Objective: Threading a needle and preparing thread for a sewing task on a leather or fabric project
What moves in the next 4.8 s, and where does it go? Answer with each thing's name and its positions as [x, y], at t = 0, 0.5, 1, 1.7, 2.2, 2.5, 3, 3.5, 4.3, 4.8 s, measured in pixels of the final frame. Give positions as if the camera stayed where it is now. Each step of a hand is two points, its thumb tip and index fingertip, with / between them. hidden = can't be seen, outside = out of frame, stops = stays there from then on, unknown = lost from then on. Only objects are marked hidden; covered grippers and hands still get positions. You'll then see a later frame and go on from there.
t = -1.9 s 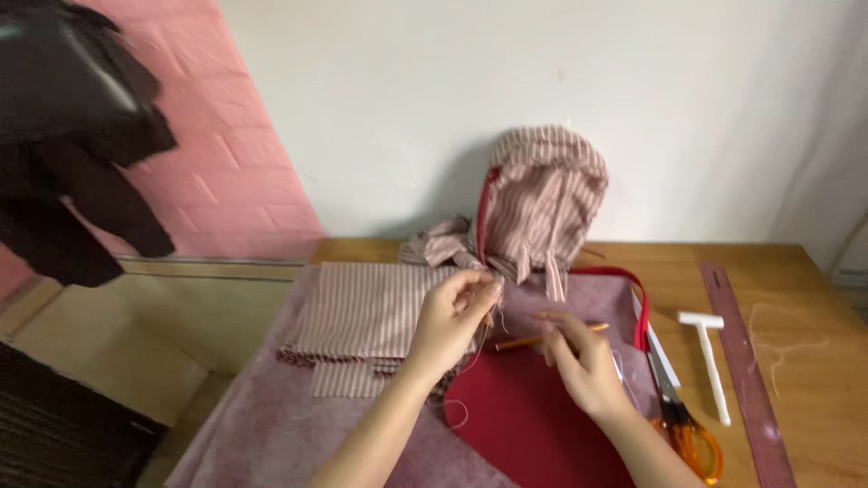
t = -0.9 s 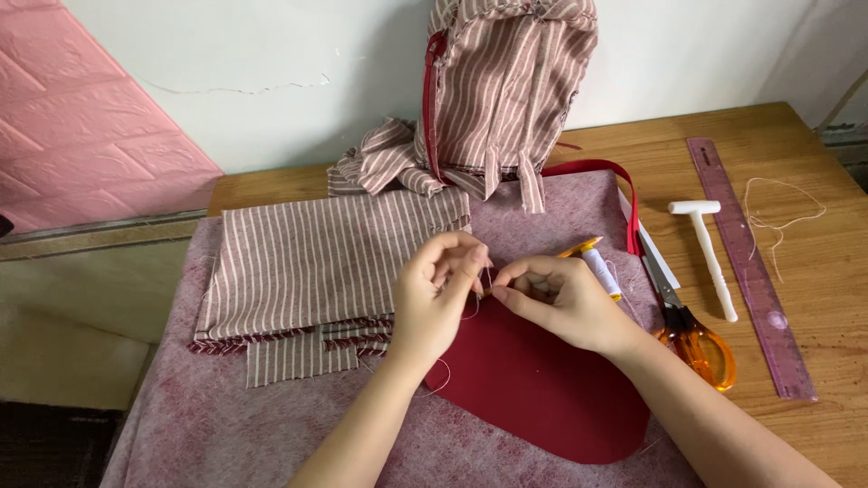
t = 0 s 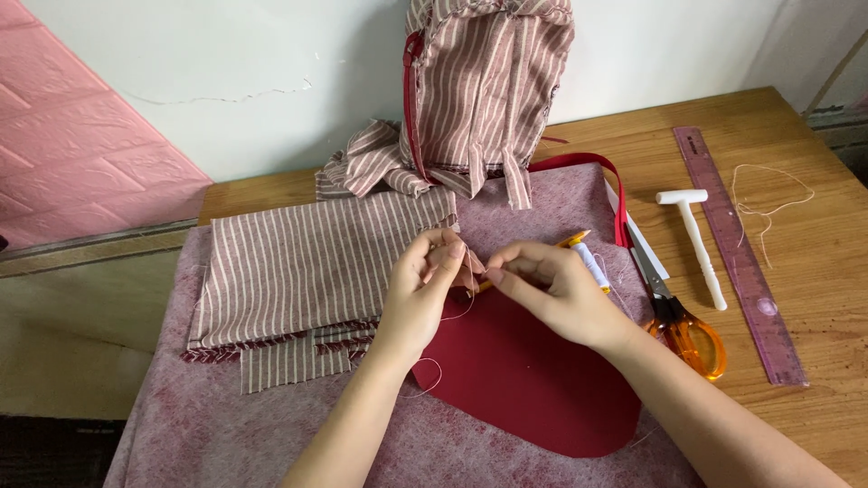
yellow pencil: [559, 245] [559, 245] [559, 245] [559, 245] [559, 245] [559, 245] [559, 245] [535, 269] [340, 281] [340, 281]
length of white thread: [458, 314] [449, 316] [436, 367] [495, 232] [486, 204] [536, 182] [648, 263] [690, 339] [705, 385] [615, 405]
left hand: [463, 245]/[468, 243] [434, 236]/[445, 234] [465, 251]/[468, 246] [441, 249]/[453, 242] [367, 218]/[369, 210] [326, 209]/[329, 193] [339, 214]/[340, 204] [492, 284]/[481, 281] [542, 424]/[529, 333] outside
right hand: [492, 278]/[482, 271] [502, 266]/[492, 262] [481, 279]/[475, 273] [561, 209]/[547, 220] [617, 185]/[613, 191] [741, 153]/[742, 166] outside outside [841, 415]/[810, 407] unknown

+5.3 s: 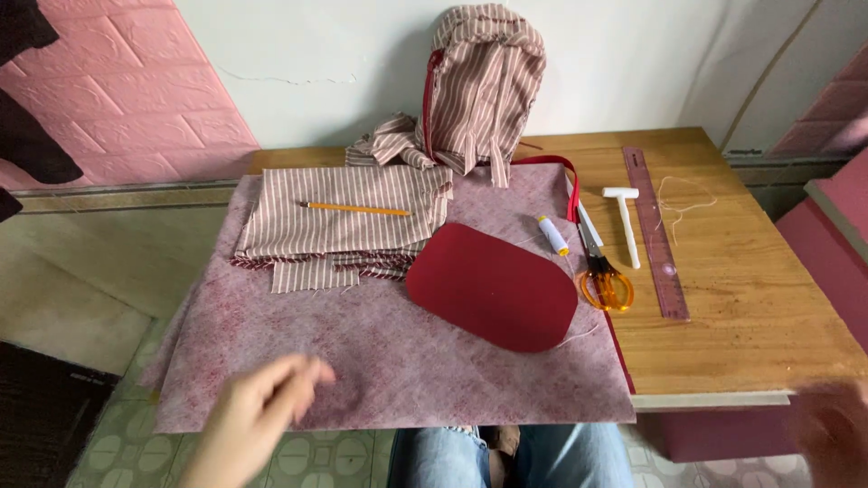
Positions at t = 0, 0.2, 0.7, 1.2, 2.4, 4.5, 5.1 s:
length of white thread: [492, 323] [474, 329] [462, 331] [454, 329] [466, 328] [439, 309] [443, 292]
left hand: [311, 379]/[331, 390] [311, 309]/[321, 320] [320, 302]/[322, 309] [320, 301]/[323, 306] [309, 300]/[315, 304] [303, 294]/[297, 275] [465, 199]/[461, 178]

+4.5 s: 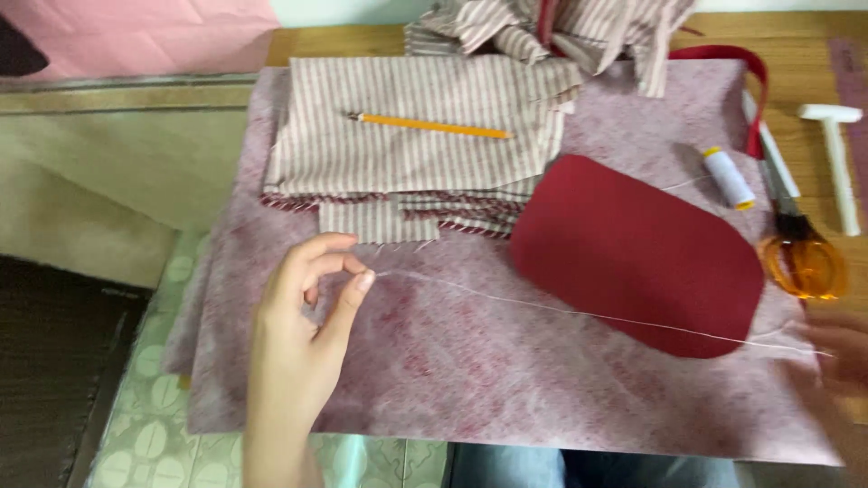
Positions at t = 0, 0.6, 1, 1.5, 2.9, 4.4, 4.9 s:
length of white thread: [583, 313] [566, 271] [549, 286] [551, 285] stops
left hand: [371, 276]/[359, 245] [621, 128]/[617, 89] [597, 140]/[599, 136] [619, 150]/[620, 145] [616, 149]/[616, 148] [603, 148]/[612, 140] [600, 144]/[607, 136]
right hand: [743, 361]/[760, 317] [641, 150]/[623, 166] [625, 155]/[608, 158] [619, 162]/[603, 162] [615, 166]/[598, 167] [617, 166]/[603, 163] [618, 164]/[606, 165]

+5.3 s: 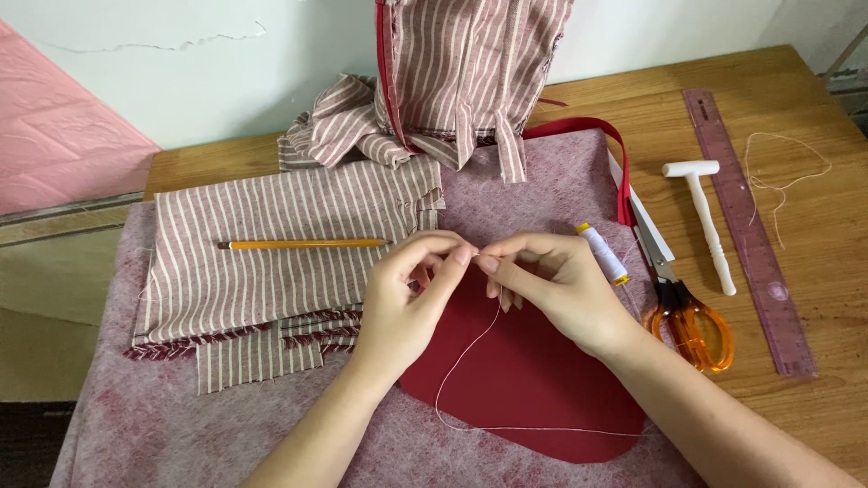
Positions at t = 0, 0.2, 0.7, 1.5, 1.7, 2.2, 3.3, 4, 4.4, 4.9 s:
length of white thread: [437, 401] [447, 400] [514, 375] [553, 333] [543, 345] [519, 353] [530, 344] [537, 345] stops
sewing needle: [476, 258] hidden hidden hidden hidden hidden [493, 250] [493, 259] stops
left hand: [468, 250]/[475, 242] [425, 228]/[436, 227] [320, 196]/[334, 198] [241, 181]/[249, 179] [292, 181]/[303, 178] [481, 284]/[489, 273] [488, 266]/[490, 247] [481, 272]/[492, 272] [480, 273]/[494, 269] [487, 281]/[498, 270]
right hand: [485, 264]/[475, 263] [482, 269]/[472, 270] [490, 307]/[480, 312] [828, 455]/[801, 436] [835, 454]/[811, 431] [513, 326]/[506, 292] [493, 263]/[493, 254] [532, 229]/[531, 221] [515, 245]/[502, 228] [513, 243]/[512, 250]

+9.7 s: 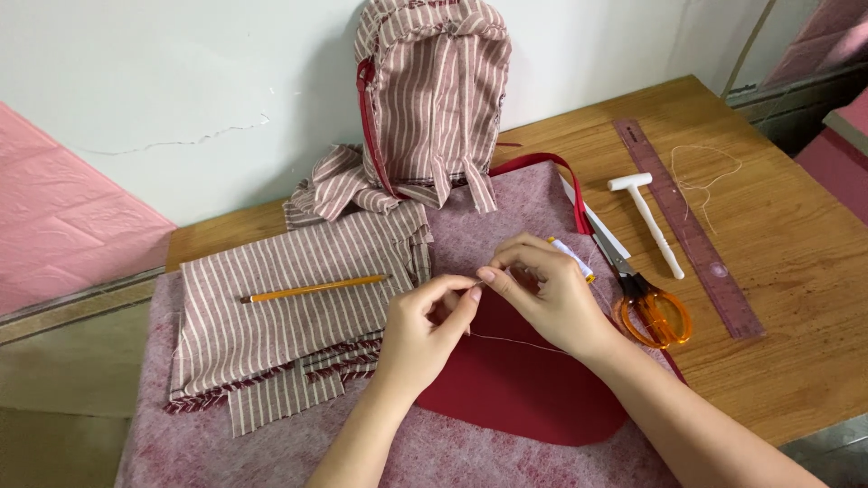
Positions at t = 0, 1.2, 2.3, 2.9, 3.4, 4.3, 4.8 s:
right hand: [483, 270]/[489, 275] [481, 280]/[476, 276] [485, 285]/[480, 280] [490, 289]/[481, 281] [491, 287]/[483, 280] [487, 291]/[481, 287] [486, 296]/[476, 289]

